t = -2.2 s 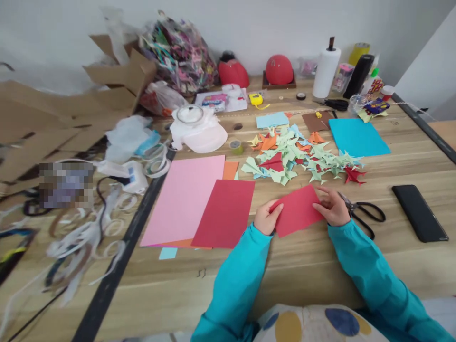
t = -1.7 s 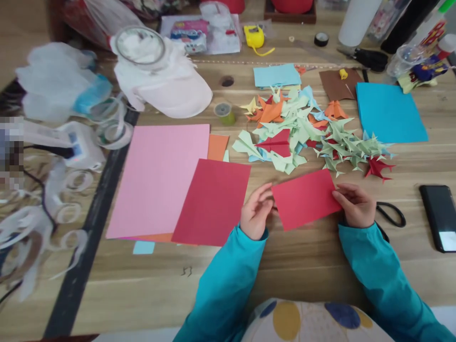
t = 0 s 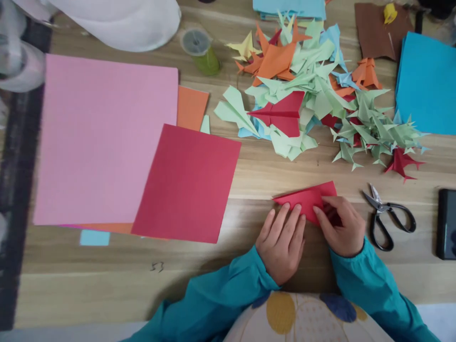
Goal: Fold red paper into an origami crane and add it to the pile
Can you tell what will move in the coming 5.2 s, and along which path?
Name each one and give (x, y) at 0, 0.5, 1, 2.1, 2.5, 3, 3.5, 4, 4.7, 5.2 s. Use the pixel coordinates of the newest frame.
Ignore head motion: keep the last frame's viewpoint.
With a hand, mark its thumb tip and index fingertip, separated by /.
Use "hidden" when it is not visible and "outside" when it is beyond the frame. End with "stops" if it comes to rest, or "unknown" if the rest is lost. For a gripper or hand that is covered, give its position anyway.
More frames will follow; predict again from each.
right hand: (318, 210)/(321, 199) (317, 217)/(316, 198) (314, 218)/(314, 197) (309, 220)/(310, 202) stops

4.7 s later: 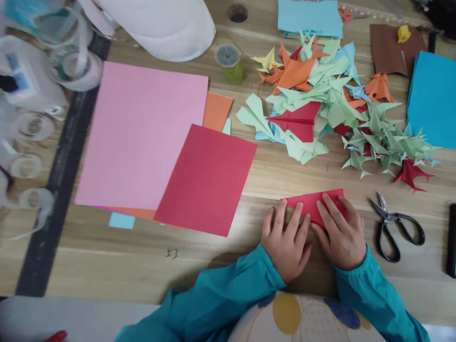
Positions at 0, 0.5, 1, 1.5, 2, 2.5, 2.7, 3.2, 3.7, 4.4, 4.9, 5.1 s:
left hand: (311, 244)/(311, 216) (312, 244)/(311, 216) (311, 244)/(311, 215) (311, 243)/(310, 214) (312, 242)/(310, 213) (317, 255)/(317, 219) (318, 259)/(320, 223) (311, 247)/(303, 210) (316, 261)/(315, 227) (327, 269)/(328, 232) (307, 227)/(309, 204) (307, 223)/(309, 203)
right hand: (316, 223)/(317, 203) (315, 223)/(318, 202) (314, 222)/(318, 203) (315, 223)/(318, 202) (315, 223)/(318, 202) (314, 234)/(319, 202) (314, 240)/(319, 203) (313, 235)/(321, 203) (314, 233)/(321, 204) (315, 232)/(321, 204) (320, 225)/(324, 203) (312, 231)/(310, 211)

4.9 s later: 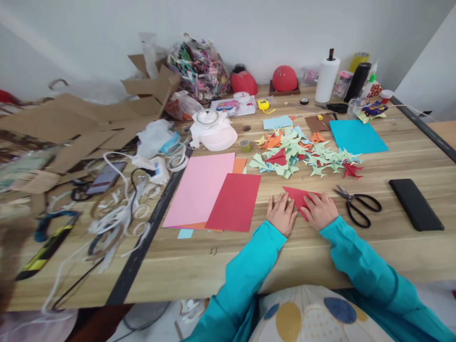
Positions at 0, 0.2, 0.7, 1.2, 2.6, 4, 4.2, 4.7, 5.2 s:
small red paper sheet: (299, 198) (297, 196) (300, 196) (302, 197) (299, 197) (299, 195) (298, 195) (292, 192) (291, 190)
left hand: (296, 212)/(295, 200) (295, 209)/(295, 199) (302, 205)/(292, 193) (302, 202)/(290, 188) (294, 204)/(291, 196) (288, 200)/(289, 191) (294, 209)/(295, 199) (305, 223)/(301, 211) (309, 225)/(301, 211)
right hand: (303, 207)/(304, 197) (299, 213)/(297, 203) (299, 219)/(298, 212) (298, 220)/(298, 212) (299, 218)/(295, 211) (297, 216)/(293, 206) (299, 211)/(295, 204) (290, 206)/(290, 196) (287, 200)/(287, 192)

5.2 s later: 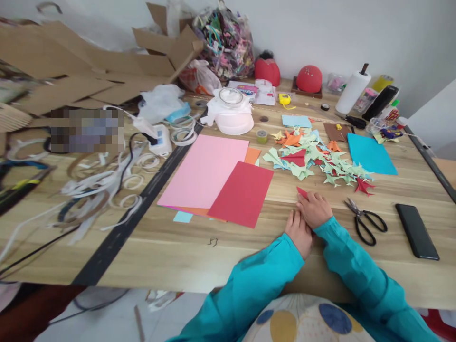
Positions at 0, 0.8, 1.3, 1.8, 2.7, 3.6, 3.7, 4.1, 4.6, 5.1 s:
small red paper sheet: (303, 194) (302, 200) (306, 198) (311, 200) (314, 209) (308, 198) (308, 199) (310, 198) (314, 202) (316, 200)
left hand: (316, 234)/(310, 217) (313, 229)/(309, 217) (294, 198)/(299, 184) (297, 200)/(302, 192) (296, 200)/(301, 191) (295, 212)/(291, 210) (297, 212)/(292, 210) (307, 202)/(304, 190) (319, 204)/(314, 202) (314, 201)/(311, 199)
right hand: (298, 204)/(298, 195) (299, 197)/(299, 186) (298, 202)/(298, 191) (299, 215)/(301, 205) (307, 237)/(307, 229) (310, 212)/(313, 208) (313, 209)/(313, 205) (311, 207)/(313, 197) (326, 200)/(324, 192) (327, 202)/(325, 203)

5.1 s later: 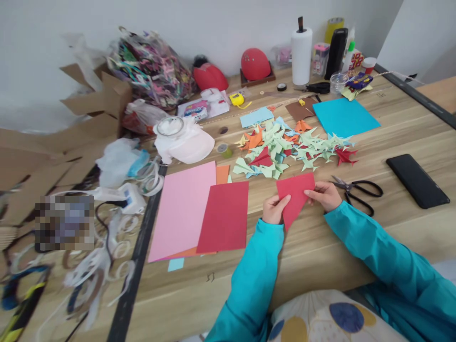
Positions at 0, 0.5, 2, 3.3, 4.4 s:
small red paper sheet: (294, 195) (295, 201) (296, 202) (300, 207) (302, 190)
left hand: (292, 197)/(291, 195) (290, 198)/(290, 194) (285, 193)/(288, 189) (298, 197)/(300, 201) (292, 197)/(292, 192)
right hand: (305, 193)/(306, 193) (306, 196)/(305, 193) (311, 194)/(306, 193) (303, 200)/(302, 197) (311, 185)/(314, 182)

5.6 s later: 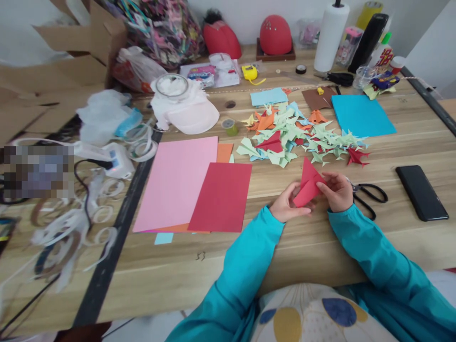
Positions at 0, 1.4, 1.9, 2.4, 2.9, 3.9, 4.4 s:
small red paper sheet: (309, 184) (313, 184) (317, 188) (316, 187) (319, 184) stops
left hand: (312, 213)/(308, 186) (312, 199)/(307, 192) (312, 199)/(309, 198) (306, 189)/(309, 200) (310, 194)/(308, 194) (306, 191)/(302, 196) (292, 179)/(300, 193)
right hand: (317, 184)/(322, 175) (309, 195)/(311, 191) (308, 200)/(308, 194) (309, 202)/(309, 197) (311, 197)/(312, 193) stops

